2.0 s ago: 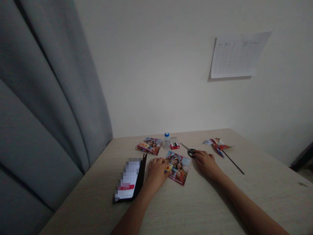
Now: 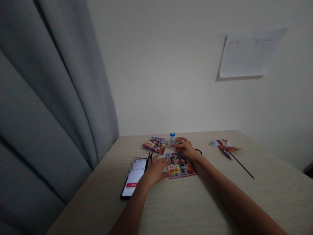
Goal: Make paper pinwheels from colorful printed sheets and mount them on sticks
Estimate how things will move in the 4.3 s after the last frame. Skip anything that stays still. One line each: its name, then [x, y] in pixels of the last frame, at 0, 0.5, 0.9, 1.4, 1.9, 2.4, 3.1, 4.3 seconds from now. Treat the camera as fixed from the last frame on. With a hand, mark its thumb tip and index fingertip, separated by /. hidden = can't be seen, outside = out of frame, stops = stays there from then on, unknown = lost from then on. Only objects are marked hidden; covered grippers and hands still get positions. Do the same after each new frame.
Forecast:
clear glue bottle with blue cap: [173, 140] [172, 140] [175, 139] [182, 143] [189, 148] [187, 149] stops
left hand: [170, 175]/[172, 162] [170, 175]/[173, 163] [170, 175]/[172, 162] [172, 177]/[173, 162] [172, 174]/[174, 164] [176, 174]/[177, 166] [177, 171]/[177, 163] [177, 171]/[177, 163]
right hand: [179, 150]/[172, 146] [179, 149]/[171, 144] [181, 148]/[174, 144] [191, 153]/[182, 144] [188, 153]/[187, 147] [186, 154]/[189, 154] [185, 157]/[185, 151] [185, 159]/[184, 152]

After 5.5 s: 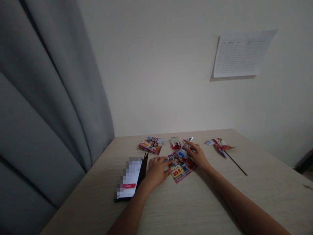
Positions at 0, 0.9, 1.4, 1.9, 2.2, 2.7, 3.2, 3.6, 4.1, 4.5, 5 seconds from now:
clear glue bottle with blue cap: [186, 147] [186, 149] [186, 147] [178, 143] [174, 141] [169, 141] stops
left hand: [173, 170]/[173, 163] [172, 171]/[173, 163] [170, 174]/[171, 165] [166, 174]/[168, 165] [166, 174]/[168, 165] [166, 174]/[168, 164] [166, 174]/[168, 164] [168, 173]/[169, 164] [171, 174]/[168, 165] stops
right hand: [187, 148]/[184, 141] [186, 152]/[184, 143] [184, 150]/[185, 149] unknown

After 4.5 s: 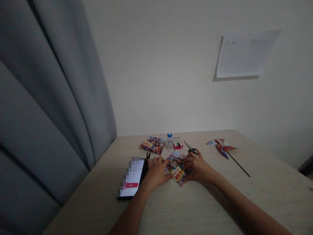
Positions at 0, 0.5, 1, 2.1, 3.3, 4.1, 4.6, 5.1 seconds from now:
left hand: [174, 175]/[170, 165] [175, 174]/[170, 165] [174, 176]/[170, 166] [177, 169]/[171, 165] [176, 172]/[179, 165] [176, 173]/[179, 165] [176, 172]/[179, 161] [176, 173]/[178, 164]
right hand: [185, 184]/[182, 172] [185, 181]/[182, 172] [186, 181]/[182, 173] [184, 166]/[182, 163] [183, 168]/[183, 168] stops

